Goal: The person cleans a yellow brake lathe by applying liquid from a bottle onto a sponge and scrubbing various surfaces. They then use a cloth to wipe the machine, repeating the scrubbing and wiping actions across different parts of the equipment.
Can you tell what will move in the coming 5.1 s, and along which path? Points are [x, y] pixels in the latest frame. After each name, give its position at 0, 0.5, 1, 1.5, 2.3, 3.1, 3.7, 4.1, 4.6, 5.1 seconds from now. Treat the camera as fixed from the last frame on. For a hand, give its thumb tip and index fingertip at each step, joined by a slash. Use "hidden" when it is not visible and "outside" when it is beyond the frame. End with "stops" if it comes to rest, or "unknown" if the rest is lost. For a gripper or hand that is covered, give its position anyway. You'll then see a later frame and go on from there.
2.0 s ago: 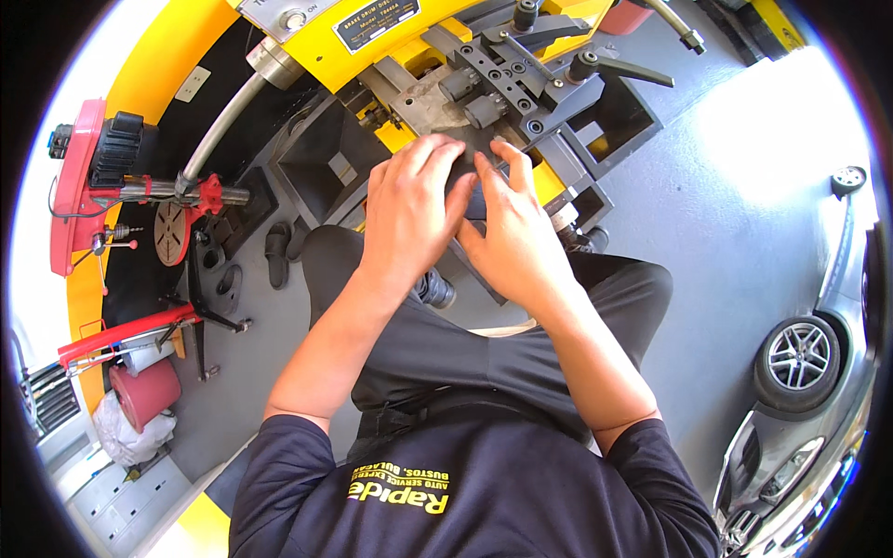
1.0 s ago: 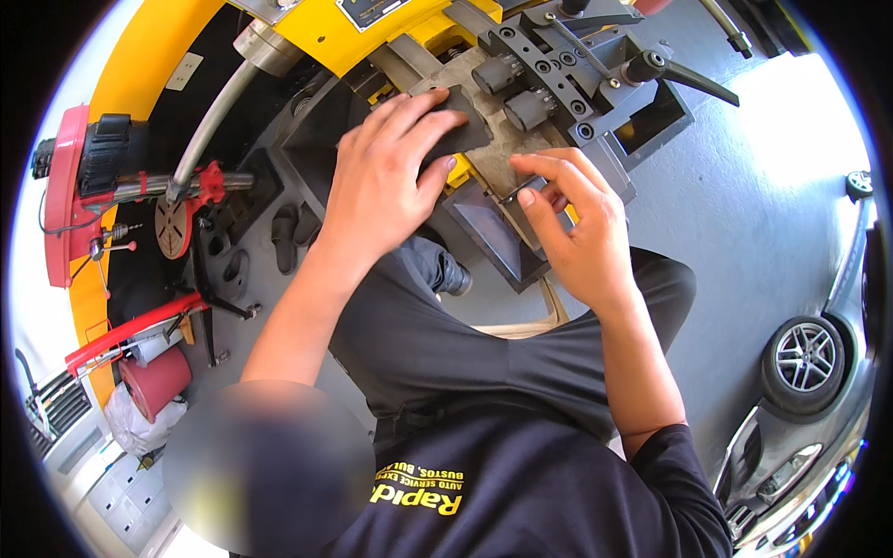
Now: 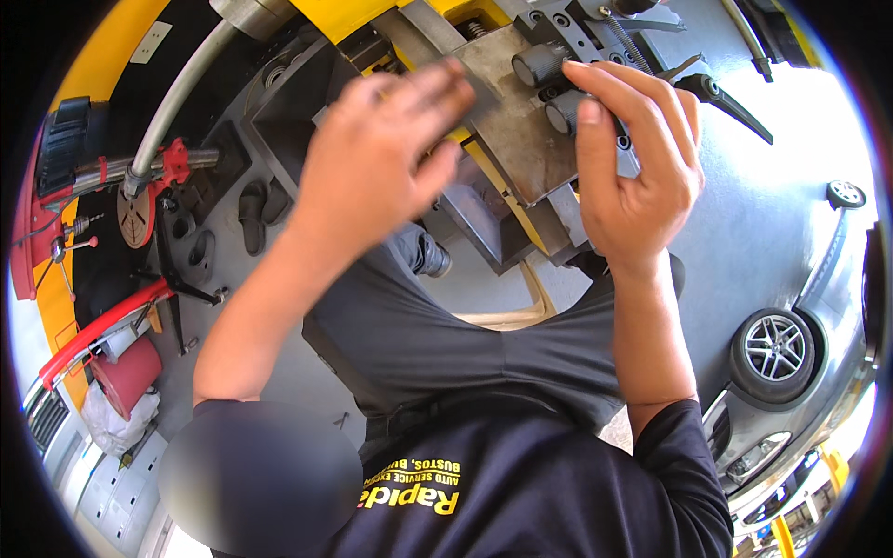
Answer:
dark gray abrasive pad: [449, 95] [472, 138] [442, 80] [462, 78] [466, 96] [442, 68] [477, 75] [451, 47] [515, 101] [499, 82]
left hand: [441, 148]/[463, 91] [440, 177]/[480, 131] [437, 121]/[458, 74] [457, 128]/[483, 84] [443, 131]/[493, 93] [453, 53]/[447, 22] [465, 64]/[483, 42] [487, 94]/[493, 46] [513, 122]/[531, 76] [496, 102]/[516, 57]
right hand: [586, 100]/[572, 72] [555, 82]/[544, 57] [597, 26]/outside [575, 33]/[541, 12] [567, 37]/[547, 11] [564, 38]/[547, 15] [563, 40]/[548, 15] [559, 39]/[533, 16] [571, 38]/[547, 20] [568, 34]/[544, 17]

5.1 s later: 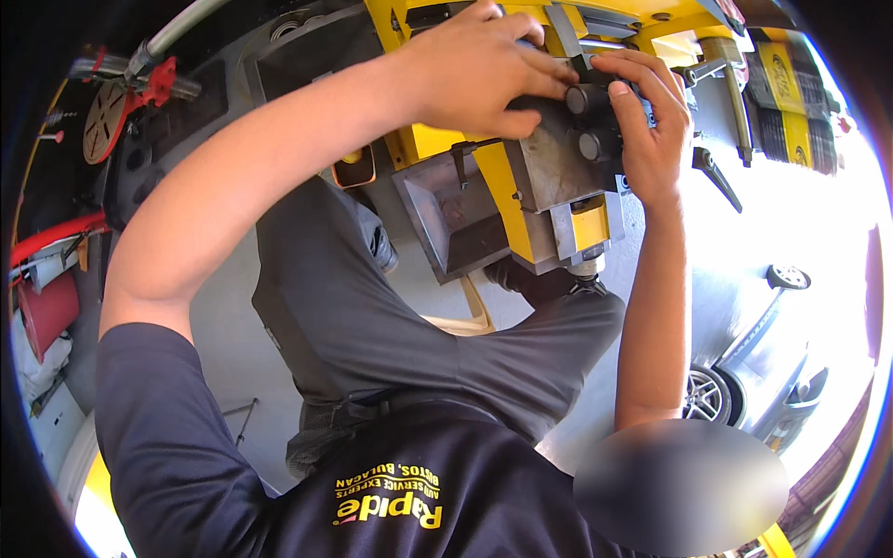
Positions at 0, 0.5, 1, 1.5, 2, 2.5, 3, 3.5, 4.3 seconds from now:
dark gray abrasive pad: [537, 100] [542, 86] [543, 96] [556, 176] [556, 175] [556, 180] [556, 187] [565, 175] [567, 175]
left hand: [531, 116]/[558, 86] [532, 95]/[564, 64] [523, 104]/[558, 75] [541, 205]/[565, 159] [550, 225]/[571, 177] [562, 242]/[594, 178] [563, 245]/[594, 185] [565, 208]/[596, 176] [576, 212]/[596, 178]
right hand: [615, 85]/[601, 64] [622, 87]/[605, 67] [624, 86]/[602, 62] [622, 77]/[606, 62] [610, 60]/[597, 51] [609, 55]/[596, 43] [611, 58]/[600, 46] stops

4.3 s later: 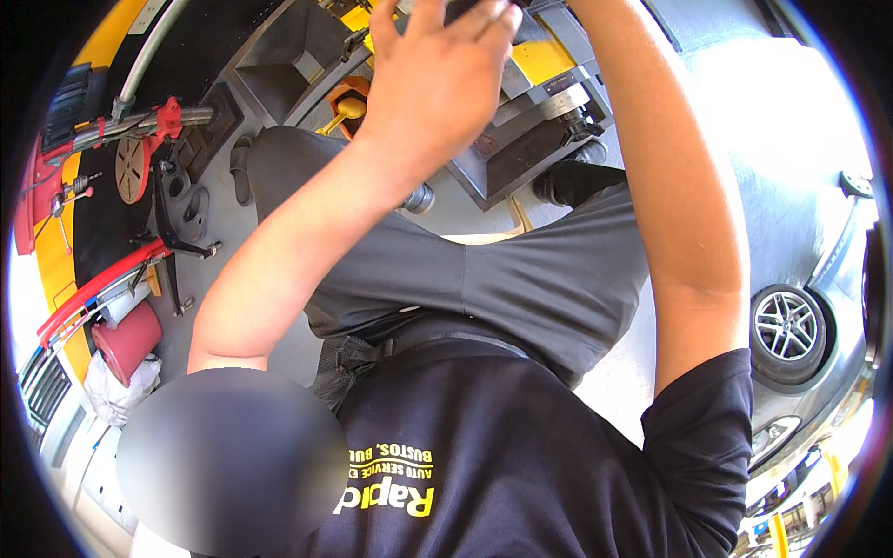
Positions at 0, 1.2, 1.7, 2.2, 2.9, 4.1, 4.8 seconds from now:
dark gray abrasive pad: [467, 11] [466, 10] outside outside [398, 10] outside outside
left hand: [501, 42]/[509, 4] [457, 35]/outside [423, 14]/outside [400, 7]/outside [420, 35]/outside [378, 26]/outside outside

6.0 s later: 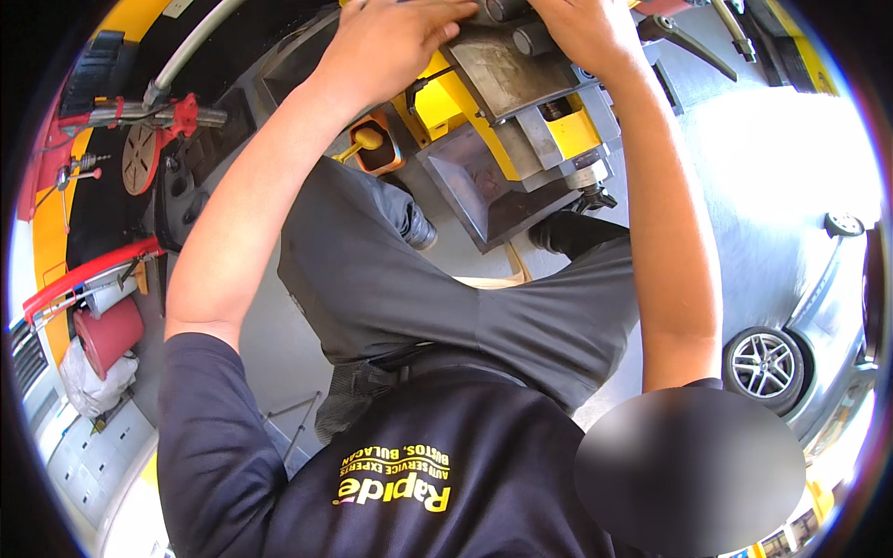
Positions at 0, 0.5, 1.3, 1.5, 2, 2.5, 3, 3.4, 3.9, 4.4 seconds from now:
dark gray abrasive pad: [463, 28] [461, 32] [458, 39] [440, 33] [419, 32] [410, 30] [412, 18] [486, 81] [491, 84] [495, 81]
left hand: [447, 35]/[467, 11] [468, 27]/[492, 12] [449, 57]/[478, 33] [427, 60]/[459, 33] [428, 79]/[453, 48] [424, 86]/[454, 53] [421, 61]/[449, 30] [467, 85]/[490, 52] [473, 89]/[500, 62] [469, 85]/[491, 59]

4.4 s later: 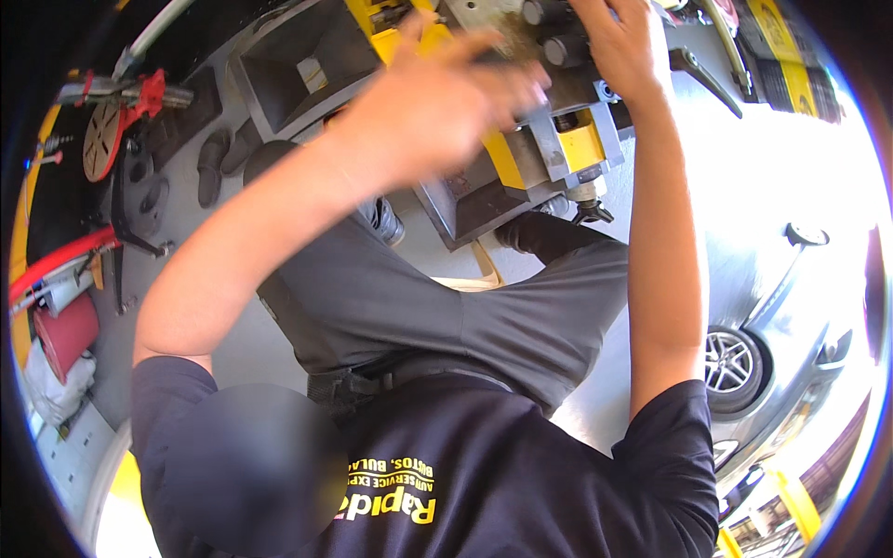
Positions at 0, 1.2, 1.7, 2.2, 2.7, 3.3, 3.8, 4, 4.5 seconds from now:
dark gray abrasive pad: [513, 81] [468, 88] [481, 89] [471, 63] [472, 25] outside [500, 25] [482, 8] [533, 81]
left hand: [487, 81]/[511, 57] [453, 90]/[476, 56] [459, 80]/[488, 52] [450, 65]/[481, 36] [482, 43]/[503, 15] [491, 24]/[521, 10] [488, 40]/[519, 23] [485, 46]/[512, 20] [527, 113]/[558, 83]

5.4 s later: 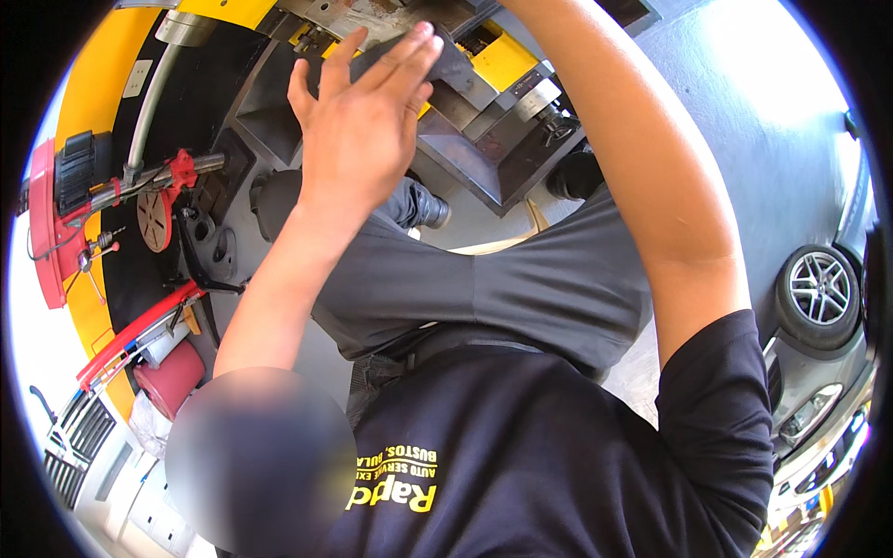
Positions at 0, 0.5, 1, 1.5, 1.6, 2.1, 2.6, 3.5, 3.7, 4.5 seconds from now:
dark gray abrasive pad: [416, 59] [452, 47] [426, 57] [438, 50] [402, 73] [451, 35] [408, 70] [435, 37] [405, 82] [415, 33]
left hand: [430, 80]/[448, 38] [447, 76]/[468, 36] [433, 83]/[452, 47] [439, 79]/[458, 41] [418, 95]/[437, 54] [450, 70]/[465, 33] [429, 91]/[447, 51] [445, 70]/[459, 33] [428, 96]/[444, 57] [438, 70]/[441, 31]

